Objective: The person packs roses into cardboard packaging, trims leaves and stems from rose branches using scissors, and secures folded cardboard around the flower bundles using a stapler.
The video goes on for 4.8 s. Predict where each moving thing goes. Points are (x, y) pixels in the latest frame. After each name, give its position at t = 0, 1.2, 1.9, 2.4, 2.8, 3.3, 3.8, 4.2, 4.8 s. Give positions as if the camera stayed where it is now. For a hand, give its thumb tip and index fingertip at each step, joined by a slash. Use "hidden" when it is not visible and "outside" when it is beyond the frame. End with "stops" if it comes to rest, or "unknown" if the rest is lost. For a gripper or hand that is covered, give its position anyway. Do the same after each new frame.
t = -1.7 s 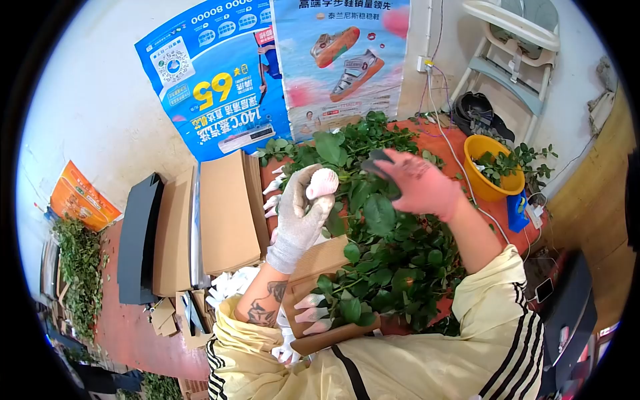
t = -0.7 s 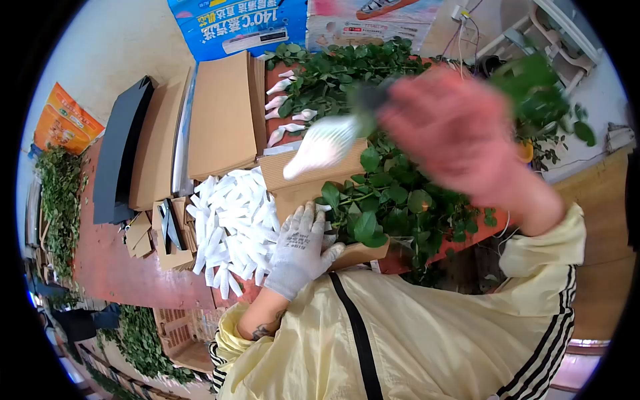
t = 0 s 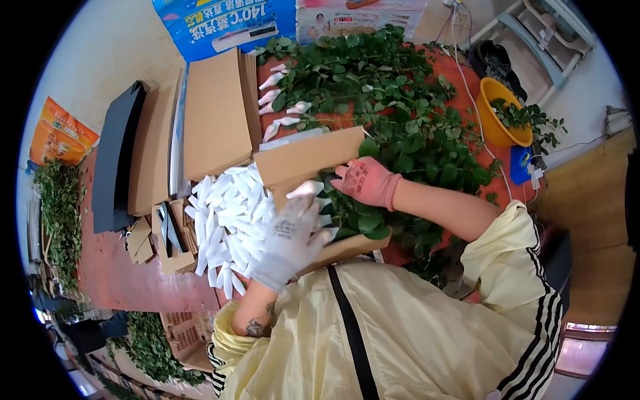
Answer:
left hand: (325, 235)/(313, 205) (302, 244)/(295, 240) (319, 248)/(321, 233) (314, 241)/(306, 237) (306, 231)/(303, 231) (331, 255)/(331, 235) (334, 256)/(332, 239) (298, 231)/(295, 222) (293, 229)/(288, 226)
right hand: (345, 186)/(339, 180) (345, 237)/(328, 220) (342, 229)/(340, 225) (343, 228)/(340, 224) (345, 227)/(342, 223) (344, 229)/(342, 224) (342, 223)/(329, 211) stops

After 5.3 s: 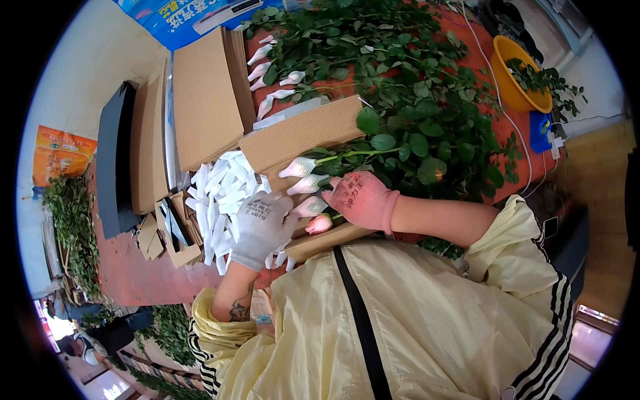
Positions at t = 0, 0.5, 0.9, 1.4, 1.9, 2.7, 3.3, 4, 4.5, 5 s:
white mesh bud sleeve: (309, 207) (214, 207) hidden hidden hidden hidden hidden hidden hidden hidden
white mesh bud sleeve: (307, 184) (307, 184) (307, 184) (307, 184) (307, 191) (214, 197) hidden hidden hidden hidden
left hand: (294, 214)/(286, 212) (221, 218)/(215, 215) (335, 231)/(321, 204) (335, 235)/(321, 211) (288, 204)/(284, 188) (232, 215)/(226, 201) (338, 225)/(322, 191) (333, 226)/(320, 197) stops
right hand: (340, 202)/(333, 195) (345, 203)/(341, 198) (341, 200)/(339, 197) (334, 194)/(325, 174) (335, 195)/(324, 177) (334, 185)/(328, 181) (337, 167)/(334, 158) unknown

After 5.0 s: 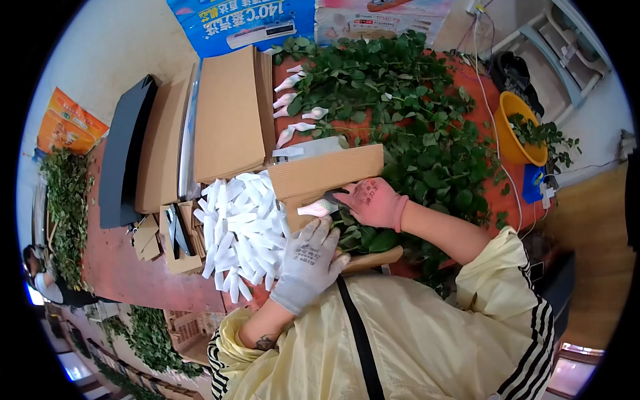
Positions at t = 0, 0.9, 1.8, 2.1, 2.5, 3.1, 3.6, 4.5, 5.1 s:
pair of sleeved roses: hidden hidden hidden hidden hidden (309, 90) (370, 4) (369, 113) (361, 119)
white mesh bud sleeve: (318, 208) (295, 214) hidden hidden hidden hidden hidden hidden hidden
left hand: (343, 256)/(333, 231) (273, 224)/(272, 218) (353, 257)/(338, 220) (352, 248)/(333, 212) (349, 246)/(334, 212) (343, 251)/(332, 213) (346, 245)/(334, 209) stops
right hand: (348, 209)/(331, 196) (350, 205)/(341, 201) (351, 206)/(340, 201) (362, 144)/(355, 130) (354, 115)/(348, 106) (309, 89)/(304, 84) (376, 12)/(379, 6) (373, 112)/(367, 107) (359, 116)/(360, 116)

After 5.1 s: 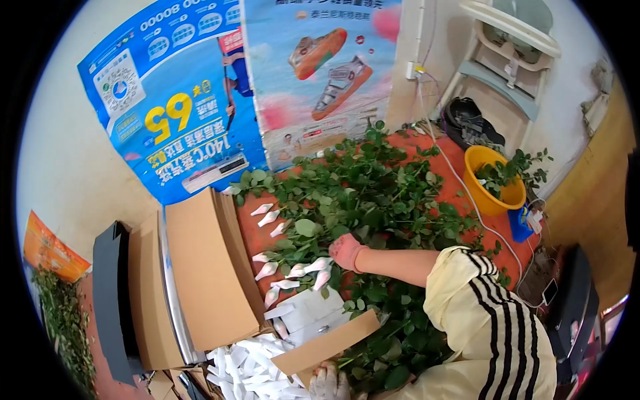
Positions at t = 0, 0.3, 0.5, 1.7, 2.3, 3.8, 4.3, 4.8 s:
pink rose with leafy stem: hidden (269, 217) (273, 218) (488, 11) hidden (261, 374) (364, 357) outside
white mesh bud sleeve: hidden (266, 218) (269, 219) (497, 9) hidden (264, 379) (362, 365) outside
left hand: (364, 393)/(341, 372) (362, 394)/(342, 372) (361, 393)/(343, 372) outside/(349, 387) (333, 223)/(276, 181) (183, 214)/(199, 208) (237, 294)/(255, 269) outside
right hand: (337, 253)/(338, 252) (286, 204)/(283, 202) (296, 212)/(292, 205) (441, 29)/(435, 28) (578, 34)/(566, 15) (333, 355)/(289, 358) (394, 317)/(378, 323) (392, 370)/(377, 375)

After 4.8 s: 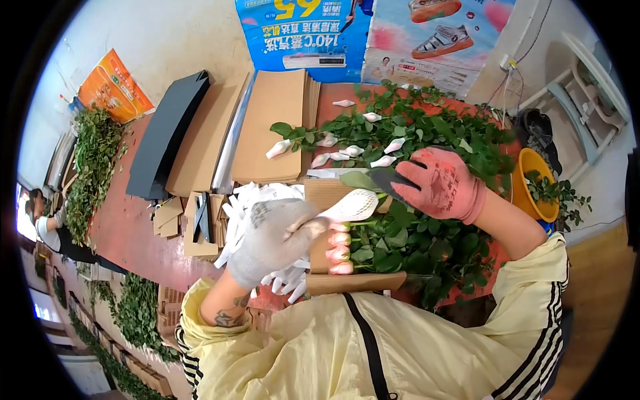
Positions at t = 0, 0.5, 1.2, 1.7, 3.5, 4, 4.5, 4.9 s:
pink rose with leafy stem: (360, 204) (454, 165) (479, 163) (344, 217) (333, 218) stops
left hand: (318, 220)/(315, 216) (392, 202)/(390, 141) (382, 252)/(372, 209) (369, 265)/(350, 233) (368, 268)/(351, 234) (369, 269)/(352, 237) (342, 249)/(341, 230) (341, 242)/(347, 232)
right hand: (412, 188)/(399, 183) (470, 171)/(465, 142) (499, 170)/(502, 147) (374, 227)/(370, 221) (369, 217)/(375, 212) (367, 231)/(359, 224) (382, 230)/(376, 213) (372, 269)/(371, 256)

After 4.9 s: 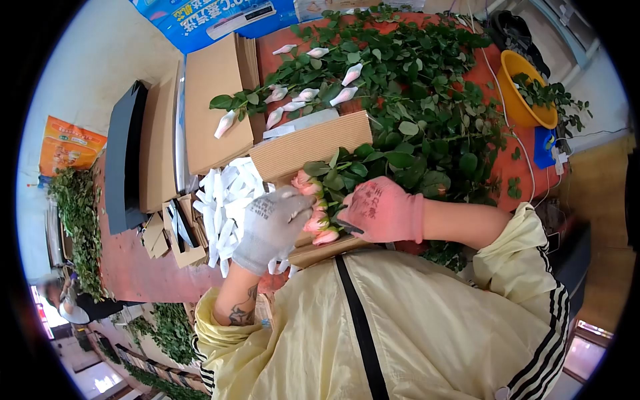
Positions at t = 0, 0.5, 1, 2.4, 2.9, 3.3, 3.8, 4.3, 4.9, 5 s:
left hand: (307, 210)/(311, 196) (316, 225)/(319, 217) (317, 224)/(317, 217) (336, 248)/(321, 221) (337, 250)/(325, 227) (337, 250)/(325, 226) (347, 249)/(323, 216) (338, 238)/(315, 203) (331, 219)/(326, 178) (327, 213)/(320, 174)
right hand: (355, 231)/(349, 215) (347, 229)/(348, 218) (342, 228)/(346, 221) (344, 213)/(340, 198) (337, 209)/(336, 196) (337, 210)/(335, 197) (334, 201)/(329, 189) (334, 191)/(327, 182) (400, 298)/(399, 282) (425, 295)/(424, 281)

